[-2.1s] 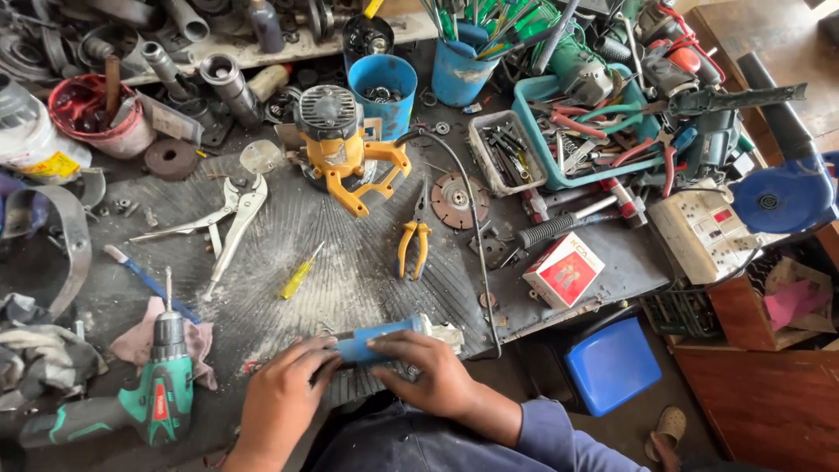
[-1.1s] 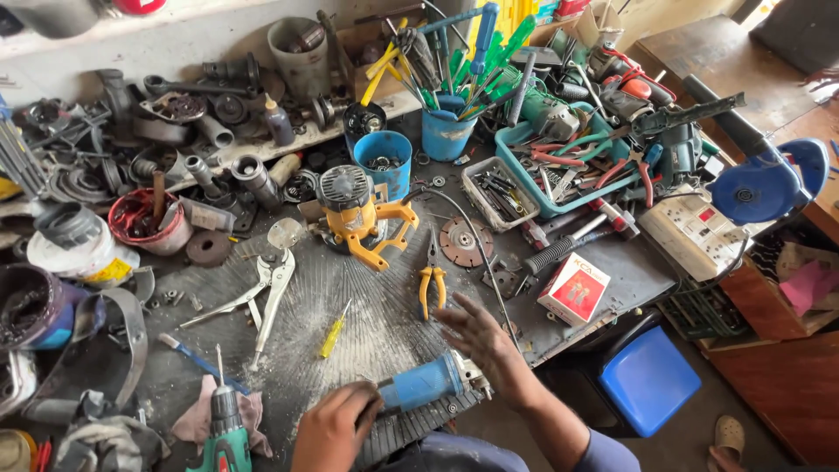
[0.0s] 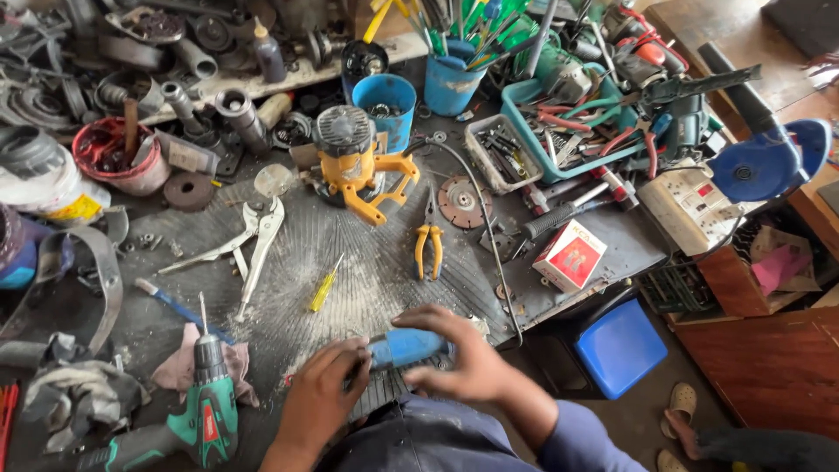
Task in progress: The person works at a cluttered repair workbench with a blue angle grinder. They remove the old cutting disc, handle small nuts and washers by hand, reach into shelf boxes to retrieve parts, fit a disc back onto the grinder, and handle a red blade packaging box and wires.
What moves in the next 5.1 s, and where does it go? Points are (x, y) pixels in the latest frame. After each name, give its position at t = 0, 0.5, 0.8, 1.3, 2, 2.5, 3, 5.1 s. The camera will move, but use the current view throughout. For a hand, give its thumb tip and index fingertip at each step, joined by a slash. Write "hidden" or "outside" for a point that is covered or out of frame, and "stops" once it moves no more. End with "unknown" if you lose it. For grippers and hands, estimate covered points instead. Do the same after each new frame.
green cordless drill: (206, 417) (206, 417) (206, 417) (206, 417) (206, 417) (217, 405) (266, 398) (237, 334)
left hand: (367, 364)/(363, 352) (374, 361)/(367, 346) (373, 358)/(367, 347) (376, 358)/(367, 347) (236, 396)/(213, 369) (207, 445)/(209, 357) (274, 439)/(272, 390) (216, 295)/(260, 298)
right hand: (410, 382)/(402, 325) (563, 293)/(463, 287) (500, 312)/(447, 267) (405, 332)/(402, 306) (385, 365)/(380, 348) (376, 360)/(381, 352) (366, 362)/(379, 308) (399, 392)/(396, 333)

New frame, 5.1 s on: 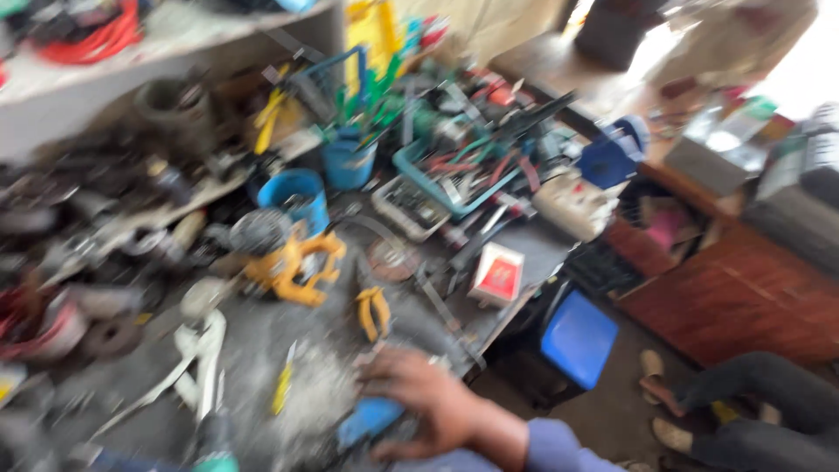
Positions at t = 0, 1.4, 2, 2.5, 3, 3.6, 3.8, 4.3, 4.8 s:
blue angle grinder: (374, 417) (377, 411) (398, 398) (409, 377) (398, 386) (383, 391) (382, 390) (401, 389) (426, 374)
green cordless drill: (215, 452) outside stops
left hand: (181, 426)/(227, 414) outside/(395, 455) (365, 405)/(326, 351) unknown
right hand: (386, 446)/(366, 392) (441, 396)/(449, 393) (443, 387)/(441, 392) (445, 365)/(463, 371) (430, 354)/(450, 358) (427, 358)/(434, 348) (427, 357)/(429, 345) (421, 387)/(400, 425) (441, 359)/(393, 386)

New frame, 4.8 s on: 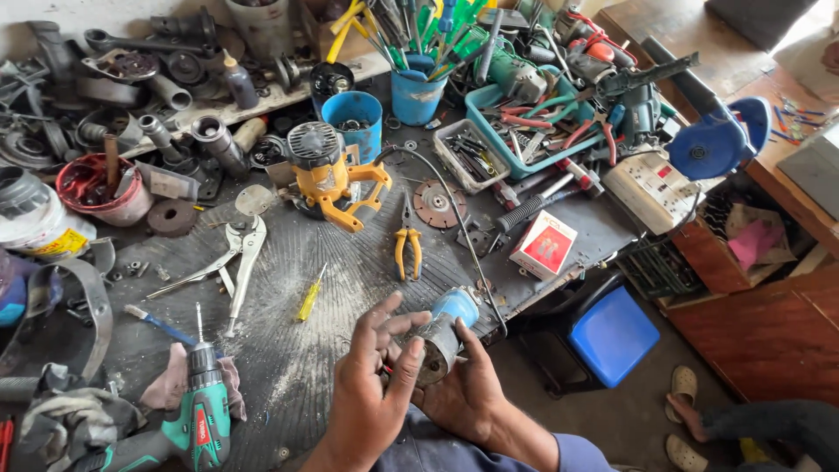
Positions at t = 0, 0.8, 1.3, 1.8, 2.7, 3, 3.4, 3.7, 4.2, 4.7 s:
blue angle grinder: (443, 330) (422, 346) (436, 349) (426, 343) (441, 328) (450, 324) (440, 327) stops
left hand: (419, 345)/(398, 298) (395, 393)/(375, 339) (174, 323)/(249, 344) (237, 354)/(240, 339) (432, 369)/(421, 308) (433, 365)/(424, 303) (484, 313)/(465, 292) (478, 310)/(471, 291) (485, 310)/(467, 296) (484, 310)/(463, 294)
right hand: (462, 321)/(408, 334) (432, 335)/(396, 340) (428, 340)/(401, 352) (406, 368)/(404, 395) (501, 281)/(499, 273) (490, 295)/(483, 290) (480, 299)/(478, 294) (490, 220)/(491, 215) (451, 207)/(432, 175) (448, 209)/(430, 184)

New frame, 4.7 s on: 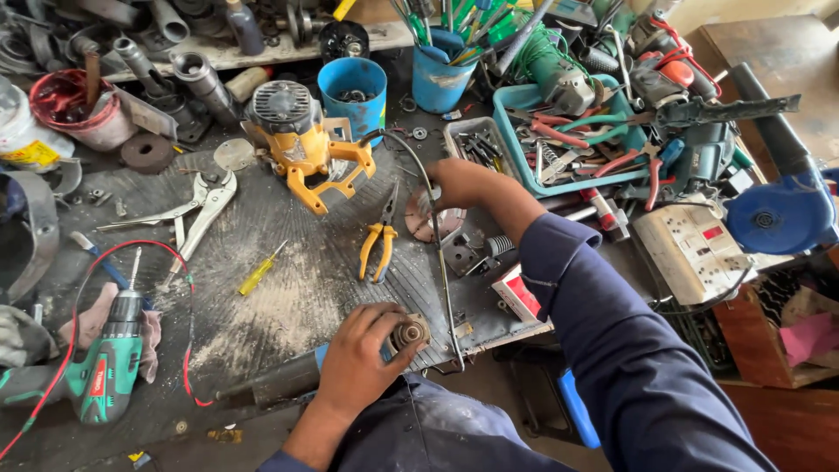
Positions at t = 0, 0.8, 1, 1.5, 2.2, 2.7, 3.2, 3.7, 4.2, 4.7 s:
blue angle grinder: (328, 361) (357, 361) (357, 361) (357, 361) (357, 361) (357, 361) (357, 361) (354, 370) (357, 357) (357, 357)
rusty segmented cutting disc: (433, 214) (458, 200) (537, 213) (408, 353) (409, 336) (411, 337) (472, 299) (477, 301) (469, 297) (468, 298)
silver flange nut: hidden hidden hidden (324, 298) (345, 314) (359, 325) (356, 322) (354, 320) (351, 317) (339, 310)
left hand: (421, 346)/(403, 321) (433, 222)/(423, 214) (368, 253)/(360, 244) (329, 309)/(326, 291) (348, 326)/(344, 310) (363, 339)/(352, 318) (379, 339)/(369, 313) (418, 356)/(412, 325) (339, 277)/(375, 270) (297, 265)/(359, 260)
right hand: (422, 218)/(413, 184) (452, 193)/(454, 170) (552, 208)/(558, 198) (437, 342)/(444, 342) (432, 332)/(440, 333) (437, 336)/(438, 329) (488, 315)/(480, 308) (500, 318)/(497, 316) (494, 311)/(490, 307) (495, 312)/(489, 307)

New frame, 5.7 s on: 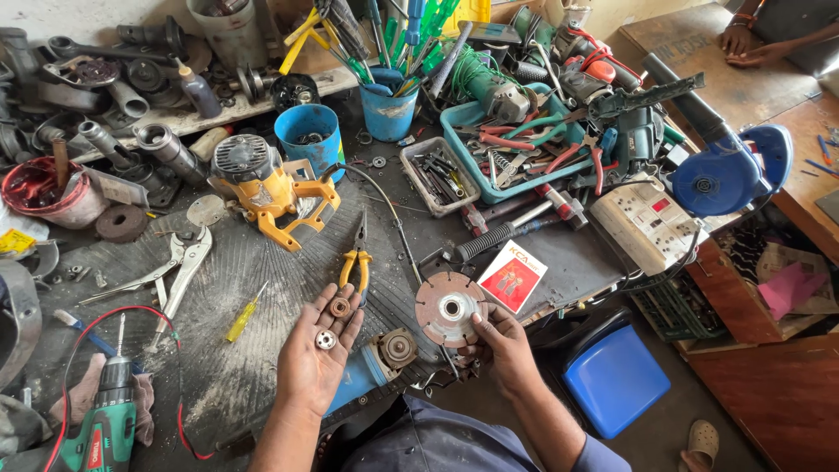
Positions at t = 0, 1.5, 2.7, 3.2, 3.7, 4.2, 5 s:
rusty segmented cutting disc: (451, 308) (373, 287) (363, 299) (363, 299) hidden hidden hidden
silver flange nut: (325, 340) (301, 334) hidden (267, 323) hidden hidden hidden
rusty flange washer: (340, 307) (313, 301) hidden (305, 313) hidden hidden hidden
left hand: (305, 305)/(336, 286) (249, 300)/(315, 284) (293, 293)/(312, 282) (290, 411)/(300, 397) outside outside outside
right hand: (478, 316)/(472, 315) (390, 294)/(397, 265) (379, 409)/(382, 396) outside outside outside unknown

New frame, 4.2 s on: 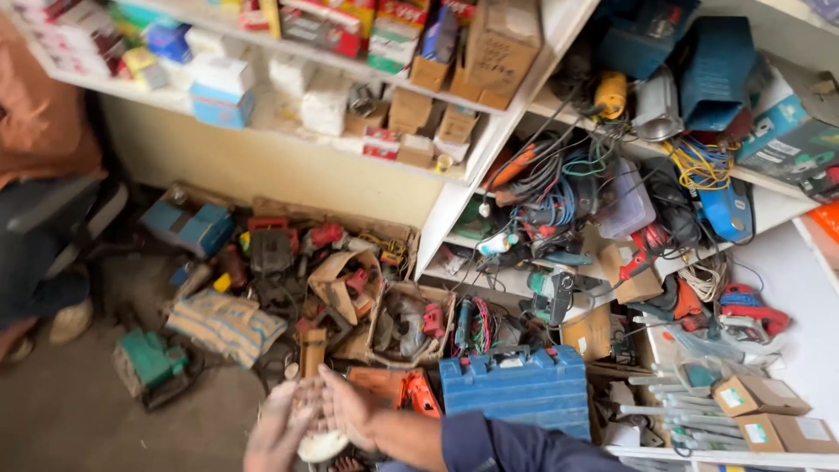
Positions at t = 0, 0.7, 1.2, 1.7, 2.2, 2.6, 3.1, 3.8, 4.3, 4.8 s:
brown cardboard box with handwritten numbers: (502, 50) (502, 50) (502, 50) (502, 50) (511, 45) (488, 30) (526, 28) (513, 20) stops
left hand: (309, 408)/(304, 374) (331, 398)/(319, 369) (296, 362)/(298, 340) (357, 263)/(365, 243) (481, 75)/(521, 45) (449, 36)/(484, 14) (492, 19)/(527, 9) (476, 38)/(491, 28) (457, 55)/(475, 64) (422, 51)/(460, 57)
right hand: (318, 362)/(290, 383) (496, 132)/(534, 93) unknown

